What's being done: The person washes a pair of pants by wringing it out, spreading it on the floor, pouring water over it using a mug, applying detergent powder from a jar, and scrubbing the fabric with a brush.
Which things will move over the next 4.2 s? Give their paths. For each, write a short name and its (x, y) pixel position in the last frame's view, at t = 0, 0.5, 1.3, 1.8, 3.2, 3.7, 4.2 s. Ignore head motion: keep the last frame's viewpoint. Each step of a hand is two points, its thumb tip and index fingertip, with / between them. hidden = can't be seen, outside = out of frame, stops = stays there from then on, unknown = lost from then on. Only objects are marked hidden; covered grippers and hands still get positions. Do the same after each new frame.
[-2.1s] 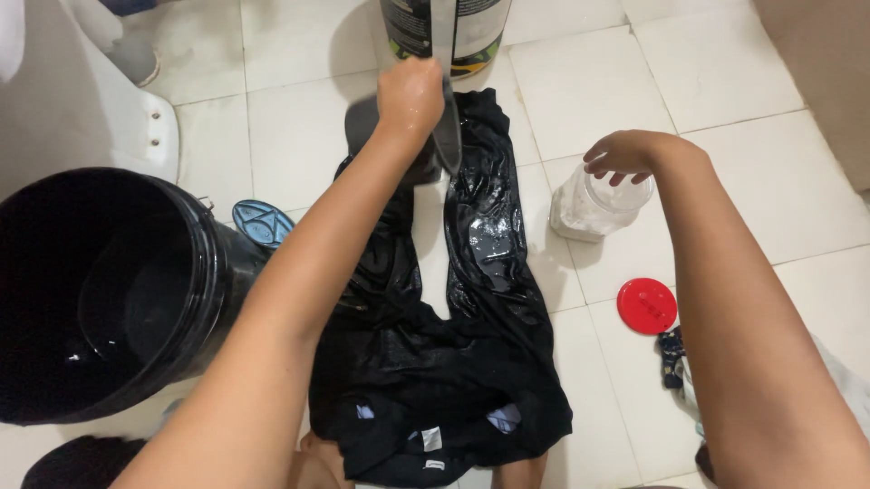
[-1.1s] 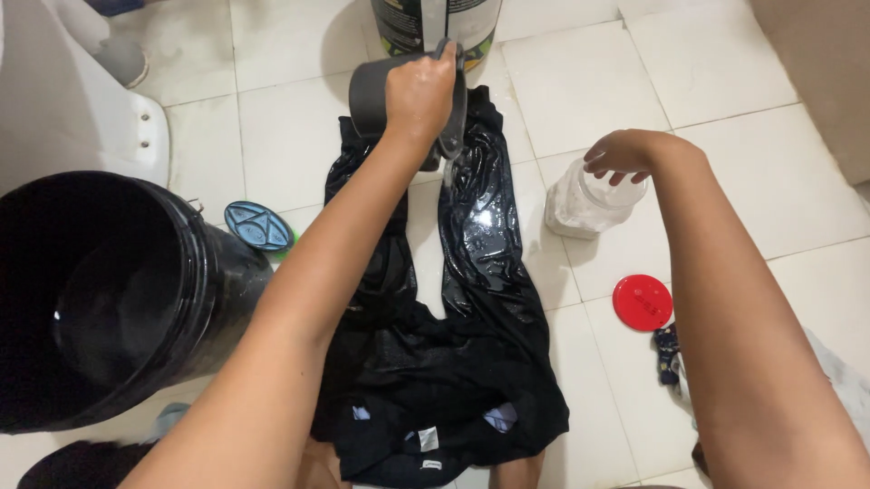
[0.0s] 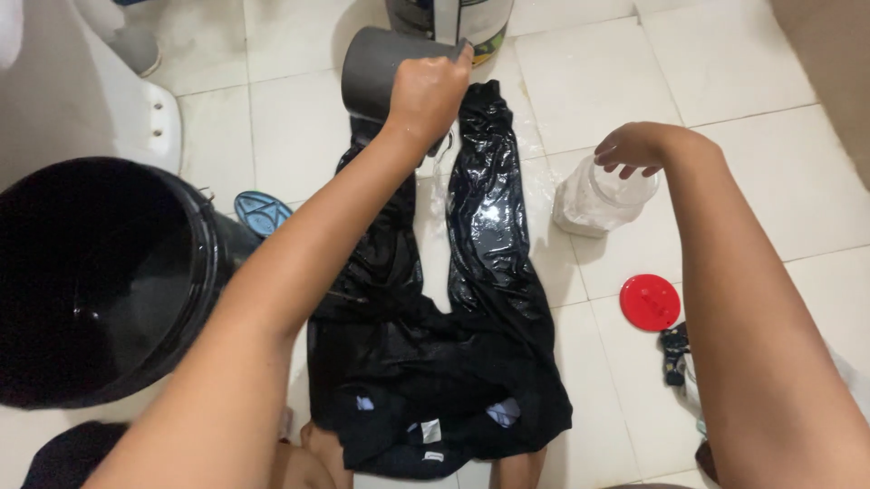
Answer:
dark grey plastic mug: (394, 79) (239, 128) (120, 295) (141, 317) (129, 304) stops
clear plastic detergent jar: (604, 194) (604, 194) (604, 194) (608, 203) (424, 297) (430, 292) (432, 288)
left hand: (446, 79)/(467, 40) (181, 66)/(177, 54) (46, 278)/(42, 305) (117, 257)/(87, 242) (470, 301)/(469, 289) (458, 294)/(458, 292) (456, 276)/(458, 271)
right hand: (602, 161)/(599, 153) (591, 152)/(585, 139) (660, 195)/(673, 211) (643, 200)/(651, 205) (444, 282)/(443, 258) (445, 276)/(445, 254) (447, 270)/(446, 249)

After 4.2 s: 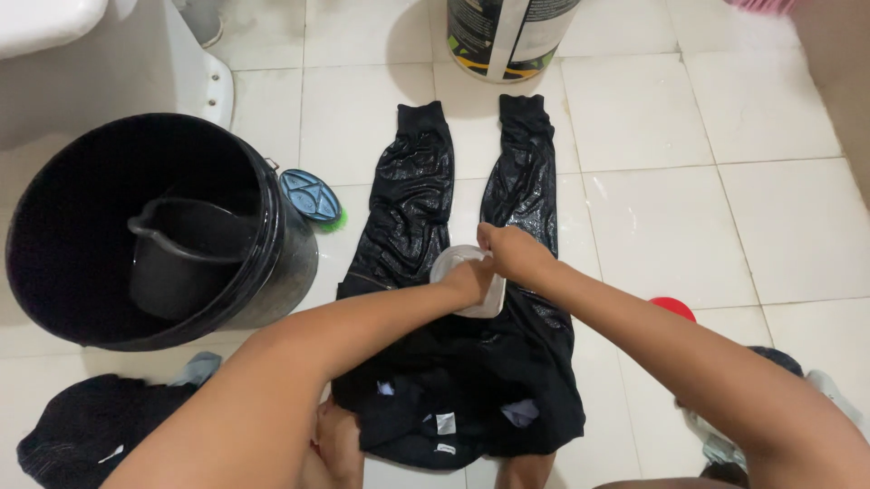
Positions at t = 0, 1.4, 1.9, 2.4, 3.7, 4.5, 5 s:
clear plastic detergent jar: (468, 281) (492, 295) (609, 228) (654, 236) stops
left hand: (485, 277)/(485, 273) (500, 279)/(498, 264) (481, 200)/(481, 188) (405, 194)/(411, 180) (387, 143)/(387, 141) (521, 127)/(527, 125) (527, 173)/(541, 172)
right hand: (486, 265)/(486, 246) (531, 274)/(512, 250) (657, 229)/(655, 212) (703, 241)/(707, 257) (714, 175)/(734, 154) (708, 178)/(727, 155) (709, 183)/(726, 161)

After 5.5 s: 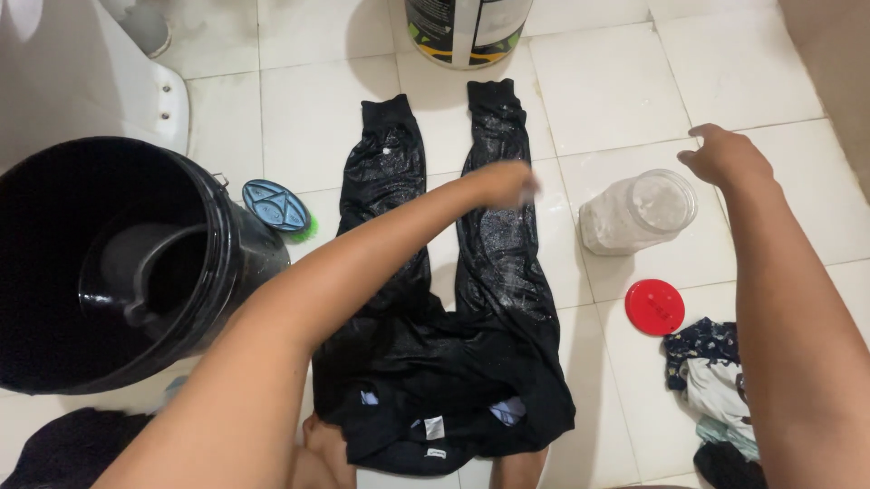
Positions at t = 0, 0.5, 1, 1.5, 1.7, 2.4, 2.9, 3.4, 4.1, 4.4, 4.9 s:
left hand: (525, 183)/(538, 175) (512, 134)/(521, 119) (411, 112)/(417, 98) (381, 122)/(385, 99) (378, 177)/(389, 154) (394, 227)/(400, 211) (443, 251)/(453, 241) (518, 321)/(531, 285) (509, 319)/(516, 282) (518, 275)/(516, 234) (507, 318)/(517, 284)
right hand: (682, 156)/(697, 132) (672, 155)/(685, 130) (661, 150)/(670, 126) (633, 145)/(636, 122) (626, 146)/(627, 123) (616, 152)/(615, 130) (619, 155)/(618, 134) (617, 155)/(615, 135) (612, 161)/(610, 140) stops

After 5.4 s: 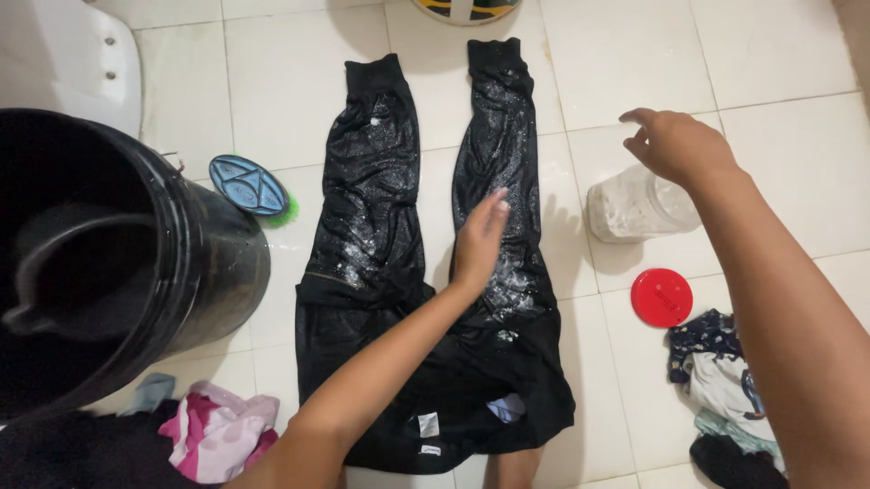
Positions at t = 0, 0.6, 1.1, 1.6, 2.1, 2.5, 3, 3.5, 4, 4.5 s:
left hand: (505, 214)/(506, 197) (501, 306)/(511, 275) (354, 210)/(352, 199) (257, 222)/(248, 207) (269, 231)/(259, 218) (366, 281)/(370, 247) (380, 266)/(383, 225) (388, 286)/(397, 242) (390, 216)/(389, 179) (394, 205)/(386, 164)
right hand: (631, 144)/(627, 120) (629, 141)/(622, 116) (552, 196)/(537, 168) (524, 247)/(503, 217) (504, 270)/(485, 247) (385, 322)/(376, 289) (406, 327)/(394, 319) (407, 340)/(399, 338) (410, 244)/(407, 205) (420, 251)/(417, 195)

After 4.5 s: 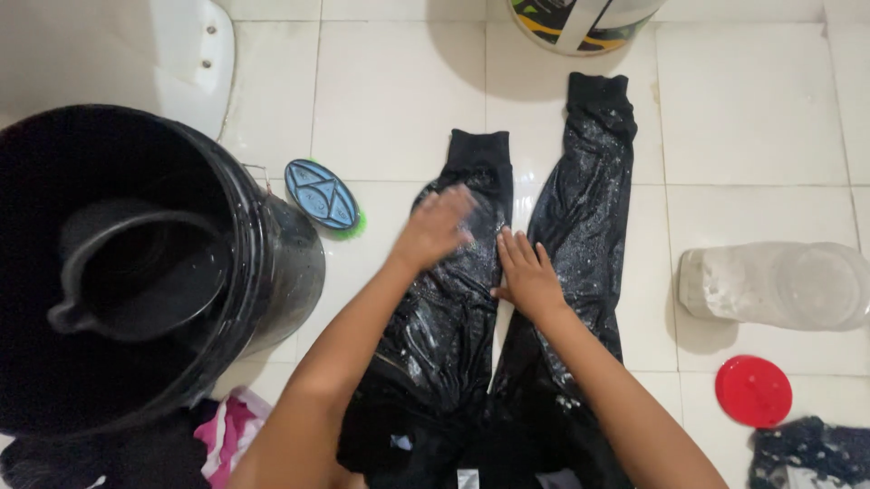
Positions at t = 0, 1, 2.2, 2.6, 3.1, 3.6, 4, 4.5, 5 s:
left hand: (477, 243)/(476, 197) (454, 230)/(450, 186) (462, 265)/(443, 222) (453, 272)/(445, 229) (451, 265)/(454, 223) (444, 302)/(456, 260) (437, 286)/(447, 259) (366, 190)/(301, 153) (368, 186)/(306, 161)
right hand: (495, 294)/(503, 234) (501, 255)/(502, 220) (469, 338)/(498, 264) (468, 339)/(499, 265) (468, 340)/(503, 264) (470, 340)/(501, 262) (470, 344)/(496, 273) (451, 370)/(448, 349) (454, 393)/(452, 382)

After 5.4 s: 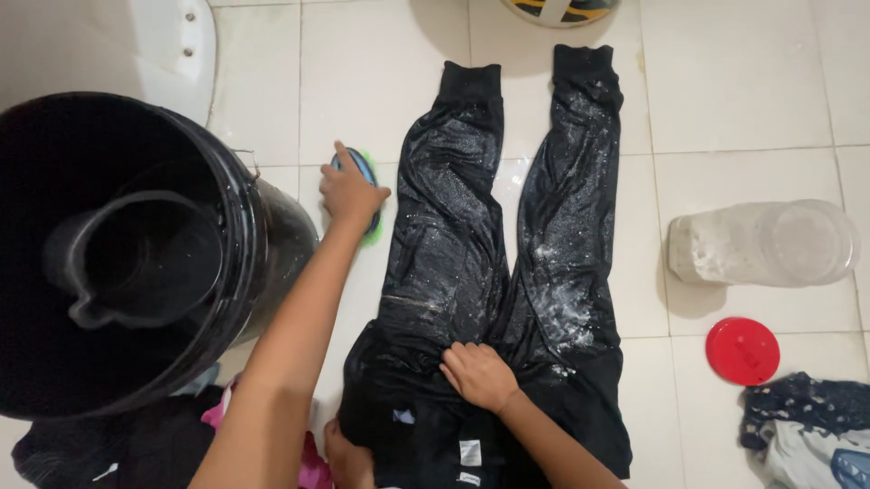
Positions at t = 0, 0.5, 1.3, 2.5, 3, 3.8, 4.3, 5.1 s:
blue scrub brush with green bristles: (356, 187) (447, 196) (461, 310) (422, 237) (475, 251) (455, 187) (424, 192) (387, 201)
left hand: (390, 195)/(347, 137) (449, 242)/(471, 201) (447, 331)/(489, 287) (434, 271)/(448, 231) (471, 282)/(497, 235) (467, 226)/(485, 173) (443, 234)/(455, 182) (406, 229)/(397, 169)
right hand: (443, 368)/(454, 364) (442, 379)/(456, 375) (441, 375)/(452, 370) (441, 377)/(449, 376) (445, 376)/(454, 375) (443, 374)/(452, 373) (438, 371)/(448, 371) (432, 349)/(432, 311)

